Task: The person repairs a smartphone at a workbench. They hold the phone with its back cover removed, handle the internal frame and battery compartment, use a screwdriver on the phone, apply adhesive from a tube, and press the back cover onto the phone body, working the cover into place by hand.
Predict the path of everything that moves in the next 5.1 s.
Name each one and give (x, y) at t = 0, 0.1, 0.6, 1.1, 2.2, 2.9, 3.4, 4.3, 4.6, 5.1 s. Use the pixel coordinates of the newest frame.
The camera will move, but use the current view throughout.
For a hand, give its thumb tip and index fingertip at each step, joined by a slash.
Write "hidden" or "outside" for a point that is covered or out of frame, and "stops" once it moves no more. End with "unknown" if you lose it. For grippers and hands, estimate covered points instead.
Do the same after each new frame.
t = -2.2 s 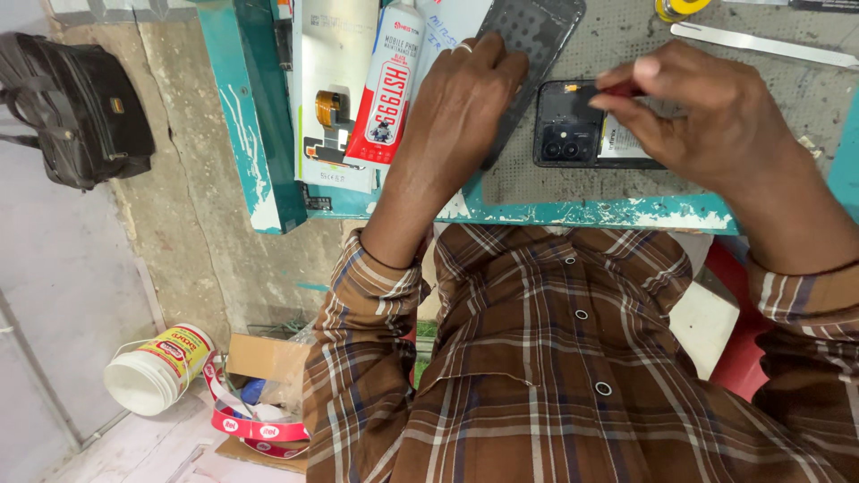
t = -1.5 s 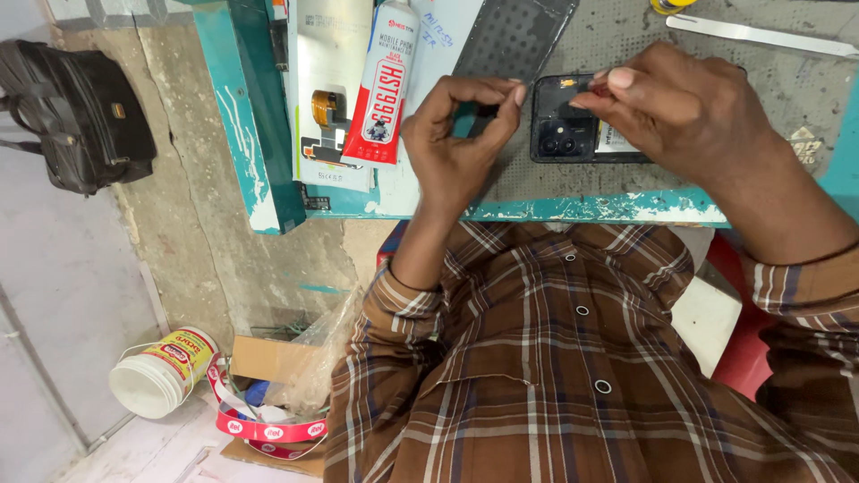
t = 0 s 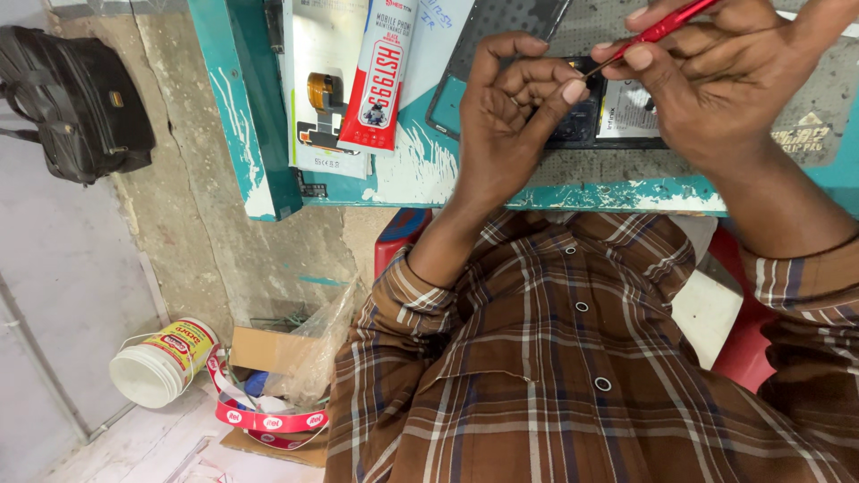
red precision screwdriver: (655, 32) (647, 34) (602, 67) (567, 89) (560, 89) (575, 88) (559, 90) hidden hidden (666, 1)
left hand: (570, 90)/(542, 55) (568, 91)/(540, 56) (549, 103)/(521, 67) (538, 123)/(524, 63) (511, 104)/(514, 98) (515, 100)/(513, 93) (509, 114)/(501, 99) (513, 93)/(475, 55) (518, 96)/(482, 62) (542, 91)/(512, 50)
right hand: (643, 48)/outside (642, 47)/outside (575, 98)/(644, 42) (564, 105)/(587, 80) (566, 109)/(586, 79) (569, 109)/(584, 69) (556, 107)/(575, 69) (547, 109)/(552, 75) (547, 110)/(546, 70) (603, 56)/outside

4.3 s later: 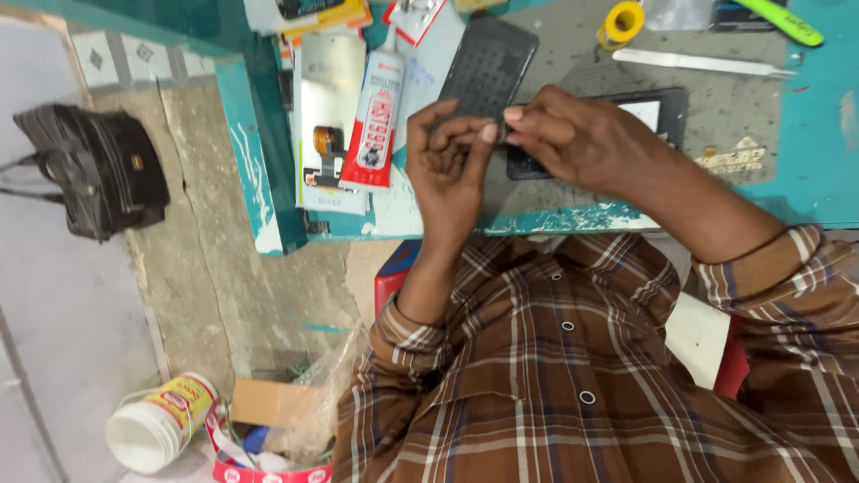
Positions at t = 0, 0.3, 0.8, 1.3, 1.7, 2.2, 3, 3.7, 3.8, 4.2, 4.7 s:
red precision screwdriver: hidden hidden (607, 53) (601, 44) (549, 57) (528, 97) (527, 93) (521, 87) (534, 87) (539, 78) (528, 94)
left hand: (491, 134)/(456, 104) (496, 136)/(463, 109) (516, 131)/(487, 98) (520, 131)/(488, 97) (502, 116)/(461, 84) (507, 137)/(480, 85) (473, 134)/(423, 87) (484, 190)/(483, 178) (483, 185)/(482, 174) (478, 188)/(489, 167) (485, 180)/(485, 169)
right hand: (522, 146)/(519, 115) (522, 147)/(514, 111) (563, 99)/(671, 2) (562, 97)/outside (542, 103)/(601, 16) (527, 113)/(539, 82) (527, 110)/(538, 76) (523, 108)/(523, 64) (530, 112)/(536, 69) (542, 103)/(540, 63) (519, 106)/(526, 73)

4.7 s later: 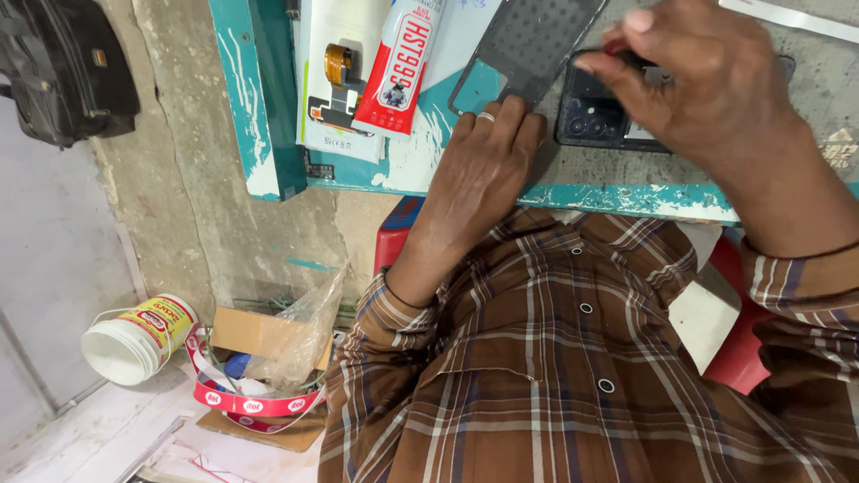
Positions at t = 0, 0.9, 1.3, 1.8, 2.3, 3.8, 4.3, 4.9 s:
red precision screwdriver: (615, 46) (613, 44) (643, 18) (644, 30) (633, 32) (611, 43) (613, 36) (620, 30)
left hand: (525, 142)/(527, 129) (558, 108)/(528, 59) (568, 84)/(532, 38) (579, 78)/(542, 31) (572, 76)/(531, 29) (609, 137)/(594, 110) stops
right hand: (591, 59)/(630, 19) (600, 66)/(647, 33) (659, 30)/(649, 27) (663, 30)/(675, 61) (643, 48)/outside (597, 67)/(628, 32) (600, 65)/(648, 16) (587, 60)/(625, 1)

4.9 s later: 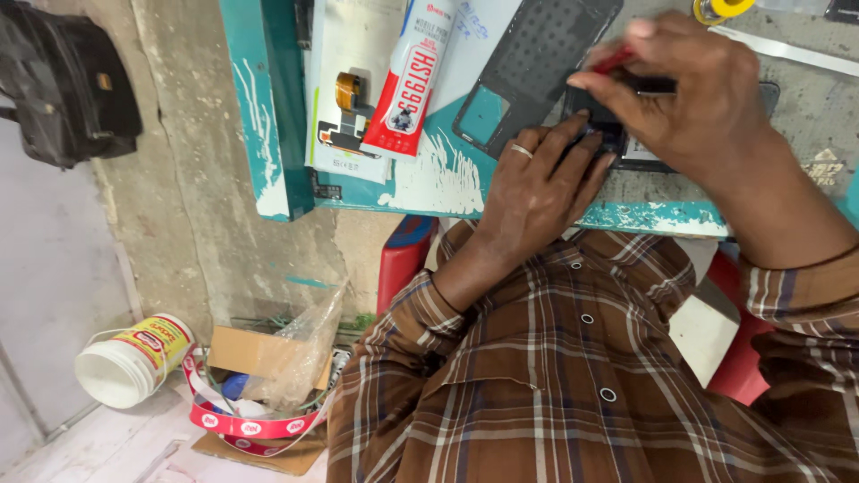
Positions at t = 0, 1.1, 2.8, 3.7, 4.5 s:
red precision screwdriver: (611, 60) (603, 82) (761, 58) outside (853, 113)
dark phone back cover: (536, 67) (536, 67) (536, 67) (636, 132) (650, 130)
left hand: (604, 159)/(593, 132) (603, 159)/(593, 131) (594, 147)/(584, 121) (601, 162)/(635, 125) (623, 174)/(643, 119)
right hand: (581, 87)/(614, 36) (590, 100)/(628, 71) (782, 44)/(794, 20) (832, 142)/(798, 140) (816, 144)/(800, 135)

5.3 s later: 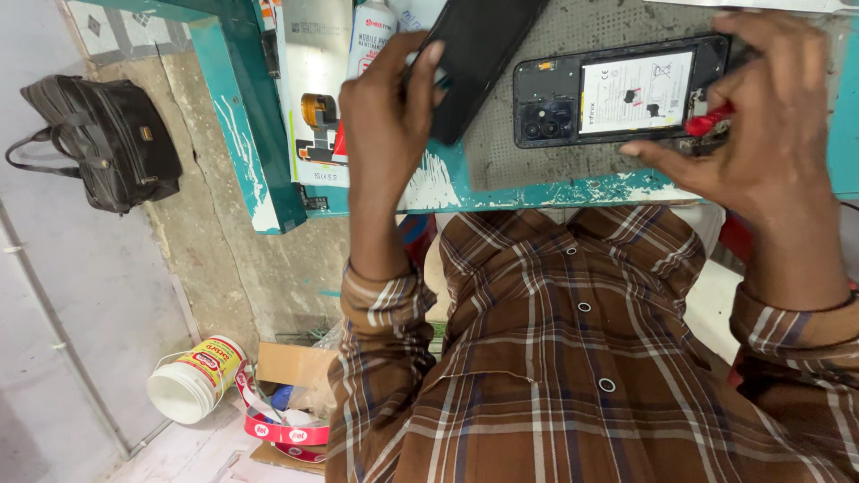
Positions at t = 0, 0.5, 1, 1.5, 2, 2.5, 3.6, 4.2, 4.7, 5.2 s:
red precision screwdriver: (706, 122) (781, 58) (789, 52) (810, 81) (794, 85) (792, 87) (787, 71) (768, 52) (755, 53) (787, 58)
smartphone body with exposed battery: (620, 93) (611, 89) (606, 88) (606, 88) (606, 88) (606, 88) (606, 88) (606, 88) (606, 88) (588, 97)
dark phone back cover: (476, 47) (467, 69) (458, 90) (449, 109) stops
right hand: (648, 144)/(724, 103) (686, 127)/(768, 74) (787, 88)/(784, 65) outside/(833, 64) (853, 100)/(824, 66) (849, 102)/(821, 73) (802, 98)/(801, 69) (745, 102)/(772, 87) (739, 88)/(768, 61) (755, 93)/(766, 75)

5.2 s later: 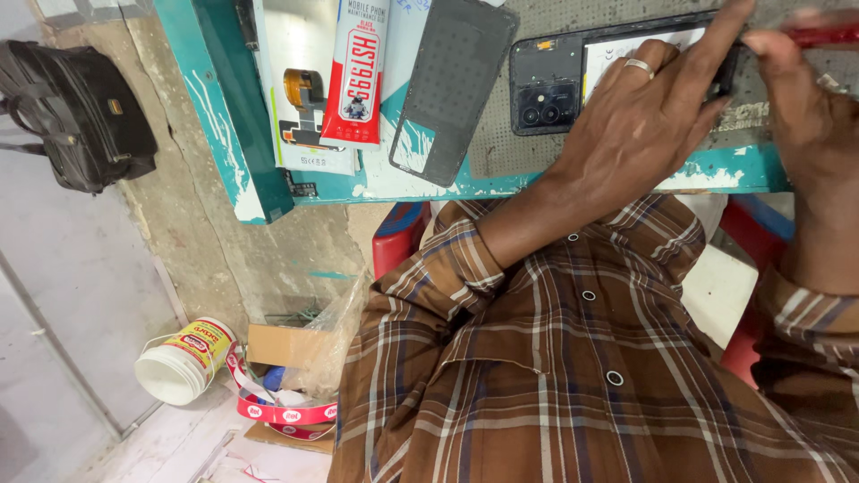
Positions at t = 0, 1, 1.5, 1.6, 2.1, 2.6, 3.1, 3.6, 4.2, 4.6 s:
red precision screwdriver: (819, 35) (800, 19) outside outside outside outside outside outside (826, 1) (825, 8)
smartphone body with exposed battery: (624, 75) (632, 65) (622, 72) (623, 71) (614, 74) (576, 66) (571, 73) stops
dark phone back cover: (454, 89) (454, 89) (454, 89) (454, 89) (454, 89) (454, 89) (451, 71) (453, 64) (674, 97) (674, 84)
left hand: (725, 101)/outside (725, 93)/outside (710, 102)/(730, 1) (689, 111)/(701, 6) (661, 117)/(654, 14) (615, 105)/outside (491, 78)/(398, 10) (479, 78)/outside (646, 64)/outside (646, 75)/outside
right hand: (780, 74)/(795, 54) (772, 73)/(813, 26) (811, 59)/(827, 28) (824, 39)/(825, 13) (828, 30)/outside (826, 37)/(834, 16) (826, 37)/(835, 15) (818, 44)/(828, 20) (831, 54)/(833, 36) (830, 58)/(834, 37)

